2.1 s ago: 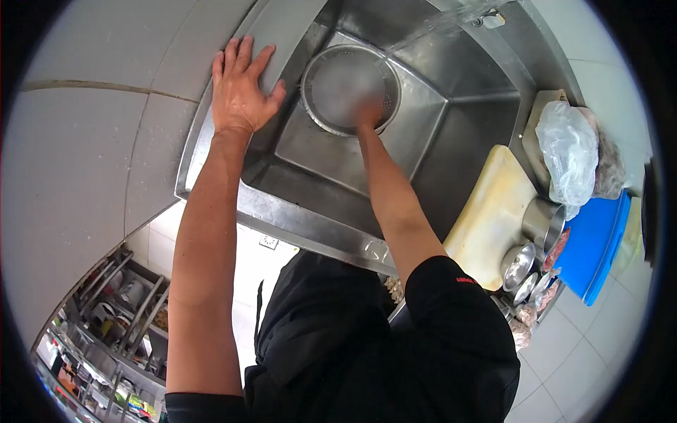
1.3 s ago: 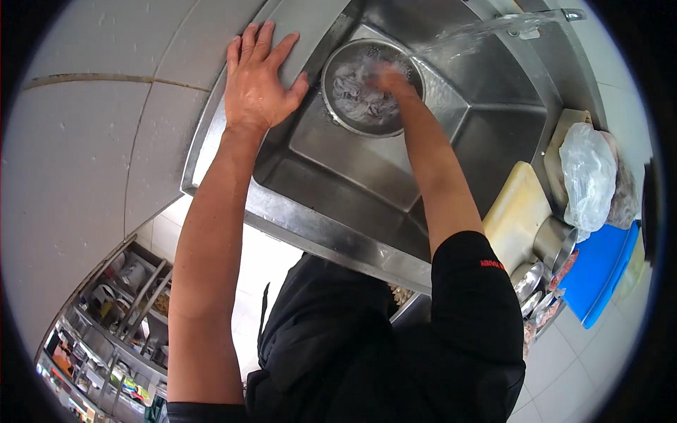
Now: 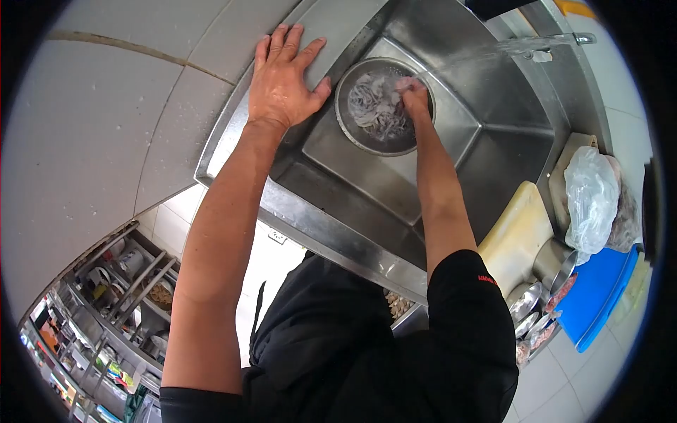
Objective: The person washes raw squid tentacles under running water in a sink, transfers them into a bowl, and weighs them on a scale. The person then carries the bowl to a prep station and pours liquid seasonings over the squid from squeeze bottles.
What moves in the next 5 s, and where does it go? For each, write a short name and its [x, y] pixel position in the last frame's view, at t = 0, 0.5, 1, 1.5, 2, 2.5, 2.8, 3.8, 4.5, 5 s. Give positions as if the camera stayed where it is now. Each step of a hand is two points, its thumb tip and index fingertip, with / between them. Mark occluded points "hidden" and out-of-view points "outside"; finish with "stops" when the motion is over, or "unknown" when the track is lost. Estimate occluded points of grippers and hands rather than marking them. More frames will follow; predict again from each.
right hand: [395, 82]/[397, 80] [410, 75]/[408, 66] [400, 85]/[403, 83] [367, 108]/[391, 79] [377, 98]/[392, 78] [407, 90]/[411, 91] [385, 87]/[389, 81] [401, 114]/[399, 101] [395, 80]/[397, 81] [371, 95]/[390, 79]

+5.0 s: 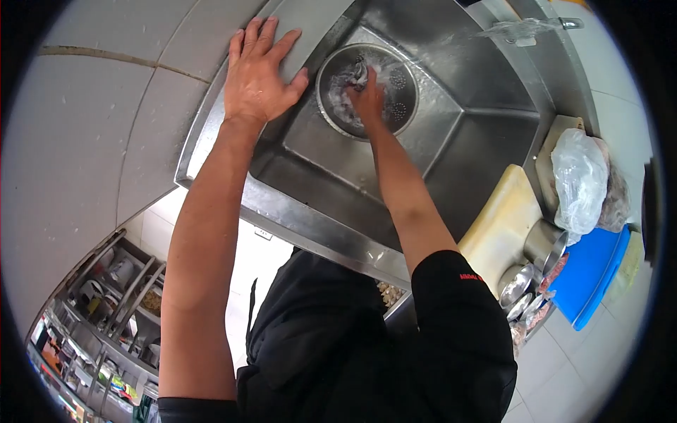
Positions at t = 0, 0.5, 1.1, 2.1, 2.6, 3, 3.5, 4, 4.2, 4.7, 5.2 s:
bunch of raw squid tentacles: [352, 89] [364, 93] [447, 82] [474, 40] [468, 28] [475, 19] [483, 26] [480, 23] [473, 21] [466, 28] [472, 18]
right hand: [350, 85]/[369, 67] [373, 76]/[392, 68] [448, 70]/[459, 51] [498, 61]/[506, 36] [520, 52]/[517, 43] [517, 39]/[519, 26] [521, 49]/[527, 44] [536, 38]/[534, 35] [522, 42]/[519, 33] [503, 45]/[508, 41] [514, 23]/[512, 26]

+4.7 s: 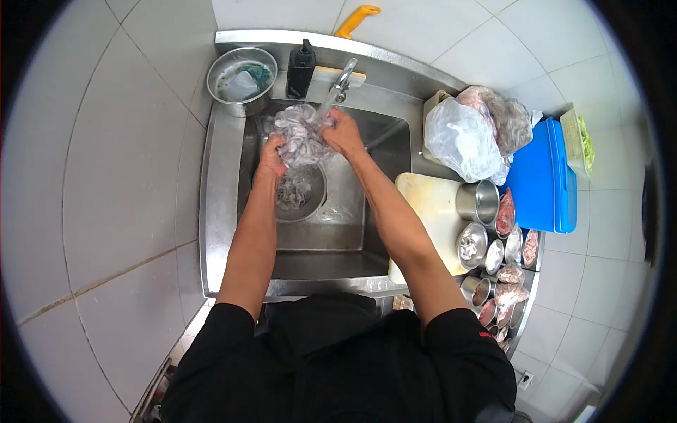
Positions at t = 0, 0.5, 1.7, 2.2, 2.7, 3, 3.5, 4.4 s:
bunch of raw squid tentacles: [300, 134] [296, 131] [292, 130] [295, 129] [316, 137] [320, 143] [321, 146] [331, 139]
left hand: [284, 137]/[293, 123] [278, 133]/[291, 118] [270, 130]/[278, 111] [274, 128]/[284, 116] [298, 107]/[299, 109] [271, 151]/[267, 148] [273, 174]/[280, 172] [310, 109]/[316, 114]
right hand: [322, 128]/[327, 119] [312, 120]/[318, 115] [326, 120]/[326, 112] [323, 110]/[320, 112] [334, 130]/[327, 123] [344, 134]/[328, 128] [344, 137]/[327, 131] [358, 137]/[338, 124]

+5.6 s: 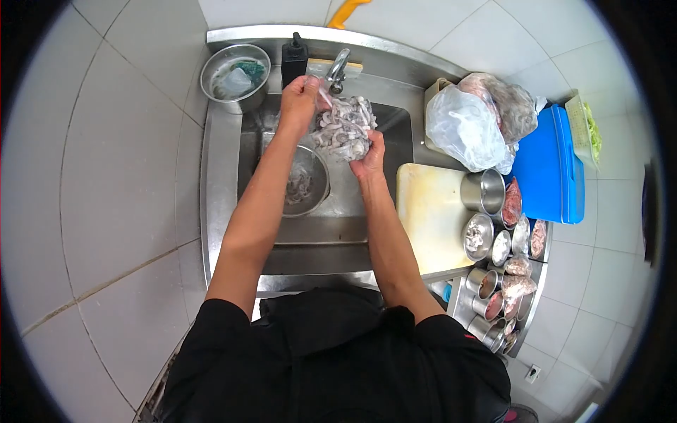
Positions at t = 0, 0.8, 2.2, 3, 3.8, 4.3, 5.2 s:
bunch of raw squid tentacles: [345, 127] [303, 117] [298, 109] [283, 120] [294, 109] [299, 121] [297, 120]
left hand: [318, 76]/[326, 81] [292, 129]/[298, 111] [308, 113]/[289, 94] [279, 115]/[275, 102] [298, 107]/[290, 95] [300, 113]/[299, 104] [305, 112]/[302, 109]
right hand: [370, 127]/[355, 114] [322, 128]/[326, 103] [311, 105]/[324, 97] [311, 149]/[311, 127] [315, 119]/[320, 104] [312, 117]/[317, 109] [312, 111]/[319, 108]

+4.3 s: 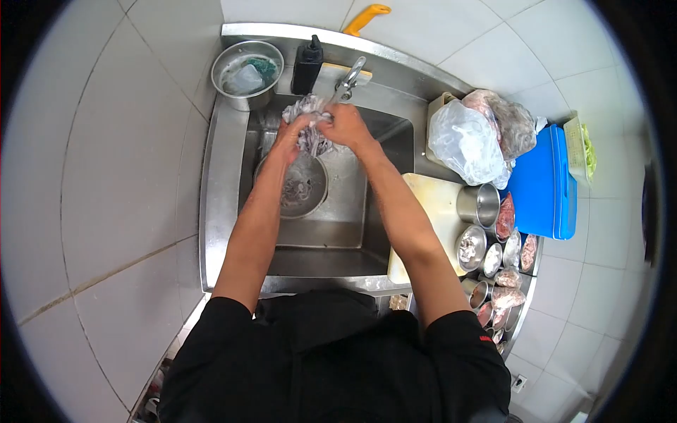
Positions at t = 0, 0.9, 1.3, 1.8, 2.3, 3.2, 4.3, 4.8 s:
left hand: [311, 115]/[310, 106] [317, 114]/[312, 111] [316, 121]/[316, 111] [311, 116]/[309, 106] [319, 126]/[315, 114] [296, 107]/[303, 99] [308, 106]/[313, 98] [310, 105]/[314, 99]
right hand: [323, 120]/[327, 112] [323, 114]/[330, 111] [331, 118]/[334, 118] [330, 112]/[330, 101] [334, 112]/[336, 108] [312, 183]/[310, 171] [326, 108]/[330, 105] [330, 103]/[330, 100]

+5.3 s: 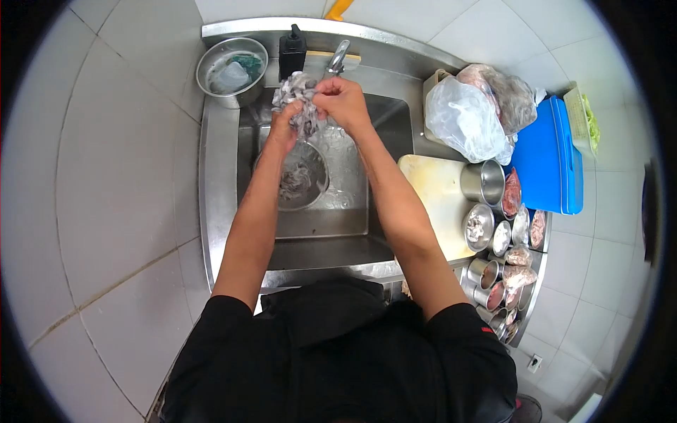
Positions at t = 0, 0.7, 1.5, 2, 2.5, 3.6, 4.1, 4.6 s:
round steel colander: [294, 174] [294, 174] [294, 174] [300, 175] [293, 166] [322, 191] [345, 199] [334, 197]
bunch of raw squid tentacles: [300, 103] [320, 121] [548, 201] [487, 173] [490, 184] stops
small shallow steel bowl: [478, 227] [478, 227] [478, 227] [478, 227] [478, 227] [476, 227] [417, 205] [452, 215]
left hand: [298, 101]/[302, 92] [302, 101]/[318, 105] [492, 164]/[486, 160] [290, 191]/[284, 193] [284, 193]/[274, 187] [297, 229]/[290, 211] [323, 240]/[315, 227] [321, 246]/[312, 234]
right hand: [313, 95]/[316, 91] [325, 129]/[344, 100] [547, 213]/[553, 196] [482, 178]/[497, 167] [435, 166]/[439, 153] [471, 241]/[466, 239] [426, 228]/[444, 206] [446, 221]/[459, 215]

